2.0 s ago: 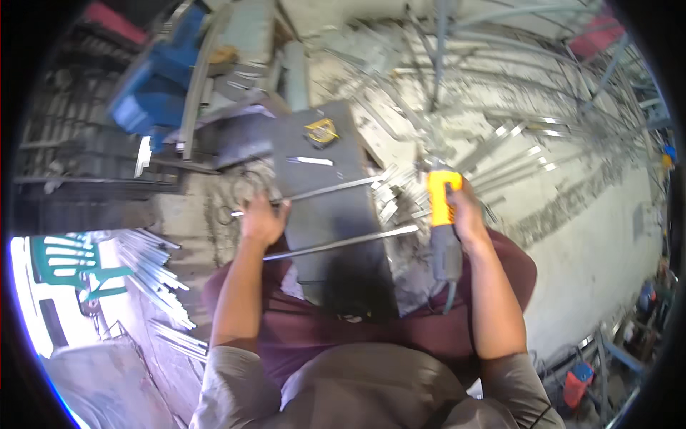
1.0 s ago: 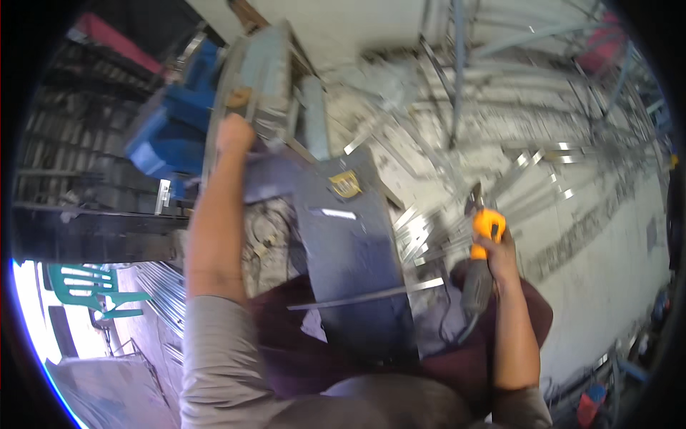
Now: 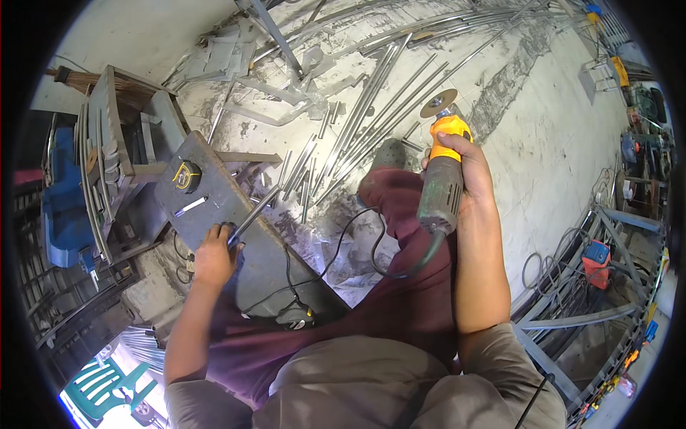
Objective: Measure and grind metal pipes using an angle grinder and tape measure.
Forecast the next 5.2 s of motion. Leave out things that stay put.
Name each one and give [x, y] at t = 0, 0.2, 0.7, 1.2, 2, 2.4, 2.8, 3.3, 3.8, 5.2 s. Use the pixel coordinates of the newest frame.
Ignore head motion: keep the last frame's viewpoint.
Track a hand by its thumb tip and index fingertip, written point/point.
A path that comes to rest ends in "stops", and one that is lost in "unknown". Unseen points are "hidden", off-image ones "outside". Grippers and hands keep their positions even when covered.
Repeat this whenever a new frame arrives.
yellow angle grinder: [445, 166] [446, 170] [442, 172] [427, 155] [419, 160] [439, 162] [437, 174] [391, 189] [430, 160] [384, 193]
long curved steel pipe: [381, 116] [381, 116] [381, 116] [381, 116] [407, 110] outside [155, 34] [195, 156] [239, 147] [66, 207]
left hand: [237, 244]/[230, 229] [250, 223]/[244, 210] [341, 198]/[341, 187] [355, 166]/[355, 154] [369, 159]/[355, 156] [379, 99]/[370, 117] unknown
right hand: [441, 133]/[437, 134] [441, 138]/[434, 141] [438, 150]/[435, 150] [419, 150]/[417, 155] [412, 151]/[411, 154] [424, 147]/[448, 133] [430, 154]/[455, 137] [382, 190]/[370, 163] [438, 141]/[420, 123] [387, 196]/[356, 153]

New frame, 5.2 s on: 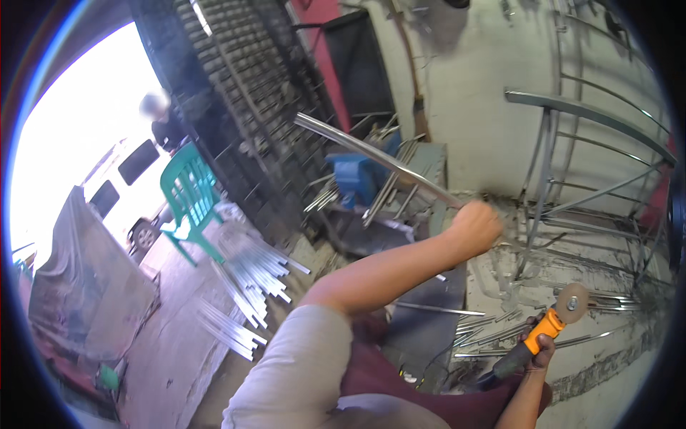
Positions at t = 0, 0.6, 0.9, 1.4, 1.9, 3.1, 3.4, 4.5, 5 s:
yellow angle grinder: [538, 338] [535, 333] [535, 334] [537, 339] [517, 313] [520, 315] [514, 309] [505, 310] [517, 329]
short steel pipe: [437, 310] [437, 310] [437, 310] [437, 310] [437, 310] [437, 310] [437, 310] [437, 310] [448, 327]
long curved steel pipe: [423, 184] [495, 180] [498, 178] [421, 204] [441, 268] [429, 229] [415, 235] [445, 226] [457, 281]
left hand: [490, 239]/[482, 235] [481, 247]/[475, 243] [484, 241]/[479, 239] [416, 191]/[416, 191] [396, 277]/[397, 281] [392, 253]/[385, 242] [395, 263]/[393, 246] [413, 303]/[421, 294] [409, 341]/[422, 331]
right hand: [542, 336]/[541, 316] [534, 335]/[535, 317] [535, 334]/[535, 317] [539, 335]/[539, 318] [521, 305]/[517, 299] [526, 306]/[519, 307] [519, 299]/[513, 303] [508, 299]/[503, 301] [523, 316]/[523, 312]

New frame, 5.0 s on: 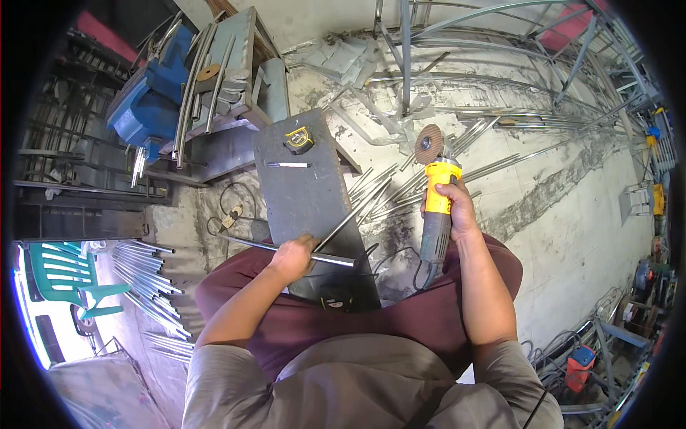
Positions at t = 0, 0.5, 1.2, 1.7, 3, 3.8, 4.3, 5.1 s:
yellow angle grinder: [437, 201] [443, 201] [428, 225] [412, 240] [409, 234] [402, 219] [426, 212] [472, 199]
short steel pipe: [345, 222] [352, 274] [344, 273] stops
long curved steel pipe: [284, 250] [284, 268] [287, 213] [290, 217] [287, 215] [285, 194] [286, 208] [240, 164]
left hand: [312, 260]/[319, 240] [304, 282]/[313, 275] [343, 203]/[339, 181] [343, 203]/[338, 182] [344, 201]/[338, 179] [335, 159]/[318, 134] [336, 195]/[338, 173] [136, 212]/[129, 211]
right hand: [440, 184]/[436, 173] [447, 183]/[439, 175] [435, 191]/[423, 196] [398, 227]/[409, 212] [398, 227]/[419, 203] [395, 217]/[422, 194] [432, 190]/[430, 179] [489, 174]/[477, 170]

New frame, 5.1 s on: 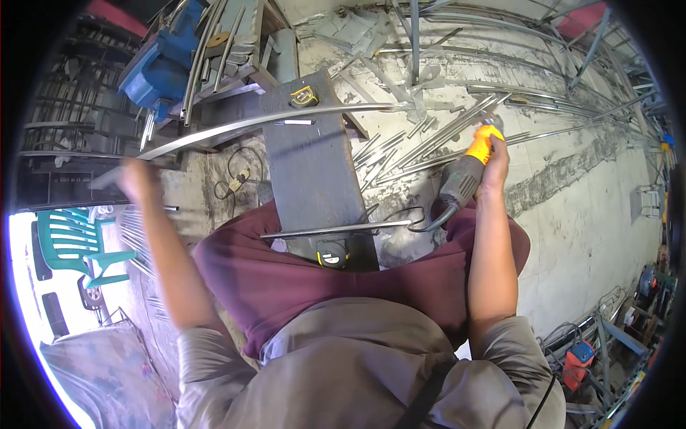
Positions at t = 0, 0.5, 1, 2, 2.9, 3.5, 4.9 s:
yellow angle grinder: [475, 161] [485, 162] [480, 155] [541, 252] [502, 165] [521, 201] [473, 193]
short steel pipe: [337, 228] [337, 228] [330, 230] [292, 177] [316, 172] [307, 176] [293, 178]
long curved steel pipe: [247, 123] [328, 161] [326, 166] [329, 163] [351, 162] [335, 165] [330, 168]
left hand: [143, 170]/[136, 169] [252, 169]/[256, 175] [331, 237]/[333, 227] [341, 169]/[339, 152] [360, 172]/[360, 155] [357, 170]/[357, 164] [344, 171]/[341, 164]
right hand: [493, 136]/[481, 132] [504, 140]/[495, 138] [492, 131]/[482, 130] [547, 244]/[537, 231] [475, 161]/[468, 166] [519, 184]/[510, 187] [495, 162]/[473, 169]

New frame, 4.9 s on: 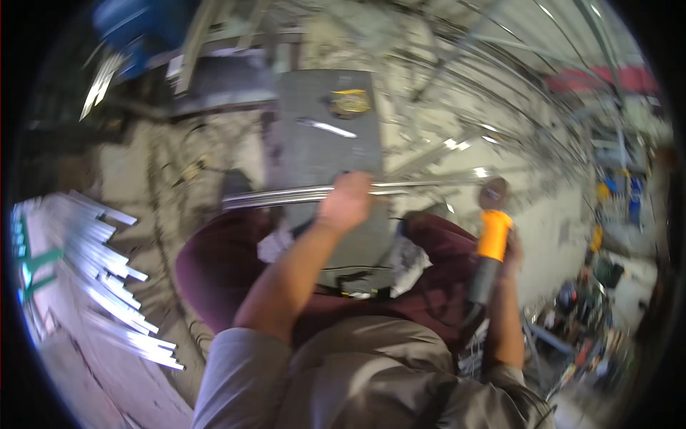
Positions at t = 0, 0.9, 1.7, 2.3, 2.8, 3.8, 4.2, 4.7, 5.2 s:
yellow angle grinder: [490, 245] [425, 243] [427, 245] [424, 248] [424, 248] [430, 246] [428, 245] stops
short steel pipe: [313, 197] [332, 199] stops
long curved steel pipe: [354, 190] [387, 184] stops
right hand: [516, 229]/[492, 224] [419, 237]/[424, 217] [420, 237]/[427, 212] [419, 236]/[423, 215] [418, 234]/[425, 212] [424, 234]/[429, 210] [420, 233]/[426, 212] [418, 232]/[424, 212] [419, 231]/[427, 207]

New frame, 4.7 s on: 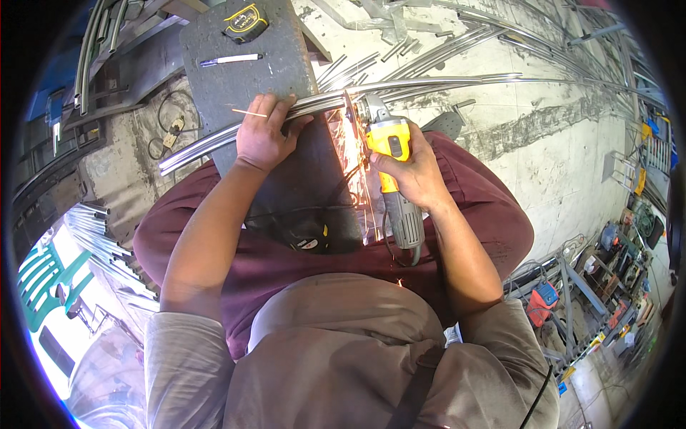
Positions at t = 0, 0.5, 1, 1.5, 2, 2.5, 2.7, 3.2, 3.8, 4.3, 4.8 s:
yellow angle grinder: [392, 172] [391, 171] [392, 168] [390, 167] [390, 167] [391, 166] [391, 167] [392, 165] [400, 157] [410, 155] [393, 140]
short steel pipe: [251, 130] [250, 130] [250, 130] [250, 131] [250, 131] [250, 131] [251, 131] [251, 131] [251, 131] [257, 160] [243, 131]
long curved steel pipe: [319, 97] [319, 97] [319, 97] [319, 98] [319, 99] [319, 98] [318, 99] [251, 123] [250, 123] [254, 149] [240, 122]
left hand: [308, 120]/[295, 98] [308, 119]/[296, 97] [307, 119]/[295, 97] [305, 120]/[295, 96] [306, 119]/[296, 96] [307, 120]/[296, 98] [307, 120]/[296, 97] [307, 119]/[296, 97] [304, 119]/[295, 98] [312, 175]/[315, 138] [302, 110]/[297, 73]

